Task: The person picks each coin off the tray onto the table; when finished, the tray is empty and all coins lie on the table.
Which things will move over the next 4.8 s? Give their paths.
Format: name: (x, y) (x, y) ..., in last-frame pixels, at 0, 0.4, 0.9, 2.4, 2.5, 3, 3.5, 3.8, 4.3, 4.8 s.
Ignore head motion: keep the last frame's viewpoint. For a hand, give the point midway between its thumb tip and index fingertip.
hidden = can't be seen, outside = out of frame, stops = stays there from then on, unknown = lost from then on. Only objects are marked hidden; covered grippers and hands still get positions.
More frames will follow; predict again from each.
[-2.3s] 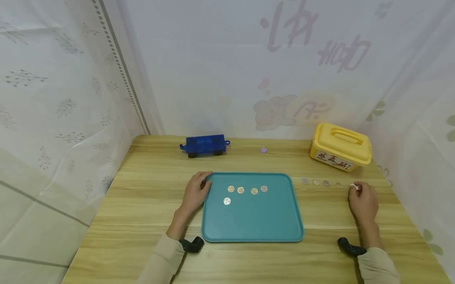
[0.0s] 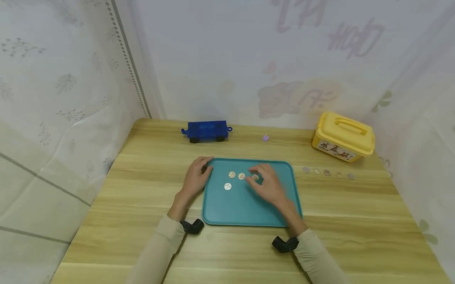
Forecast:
silver coin: (227, 186) (228, 186) (229, 187) (243, 178) (251, 177) (302, 173) (308, 180) stops
right hand: (242, 176) (219, 188) (221, 189) (237, 179) (245, 178) (297, 171) (303, 179) (302, 180) (296, 175) (266, 178)

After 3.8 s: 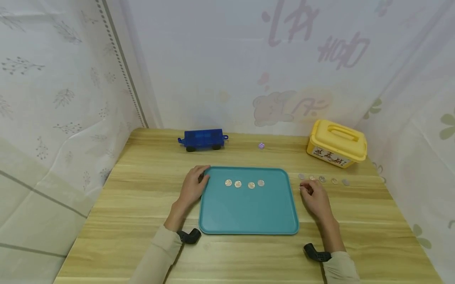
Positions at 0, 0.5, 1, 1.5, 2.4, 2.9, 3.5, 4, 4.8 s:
silver coin: (261, 183) (261, 183) (261, 183) (260, 184) (261, 184) (262, 180) (294, 180) (312, 186) (312, 187)
right hand: (297, 187) (291, 182) (262, 186) (256, 183) (256, 183) (258, 180) (292, 178) (311, 186) (298, 181)

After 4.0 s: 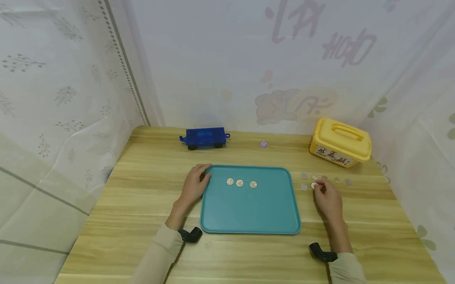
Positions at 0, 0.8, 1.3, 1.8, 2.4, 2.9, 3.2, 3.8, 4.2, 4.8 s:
pale gold coin: (253, 185) (253, 185) (253, 185) (253, 184) (256, 184) (284, 182) (306, 185) (328, 189) stops
right hand: (313, 185) (300, 180) (257, 185) (248, 185) (250, 185) (280, 181) (305, 182) (326, 188) (324, 189) (320, 183)

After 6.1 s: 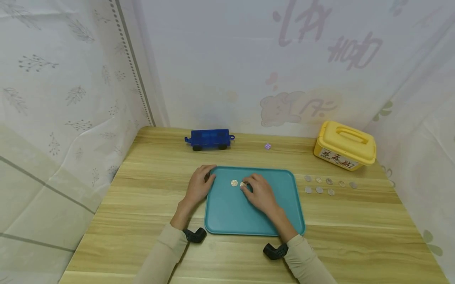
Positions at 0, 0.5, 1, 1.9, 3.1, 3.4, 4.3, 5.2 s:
pale gold coin: (243, 185) (244, 185) (263, 183) (342, 193) stops
right hand: (237, 186) (237, 186) (258, 181) (342, 191) (335, 190) (300, 186) (236, 184) (228, 184)

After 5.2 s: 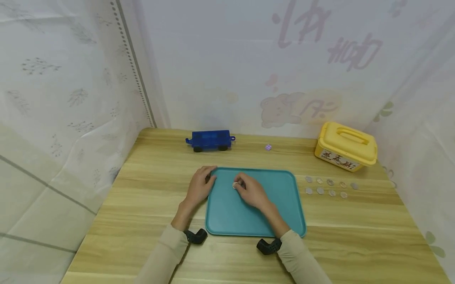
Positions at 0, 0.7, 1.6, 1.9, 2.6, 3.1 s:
pale gold coin: (235, 185) (298, 183) (356, 194) stops
right hand: (229, 185) (296, 181) (355, 195) (356, 191) (285, 177) (287, 178)

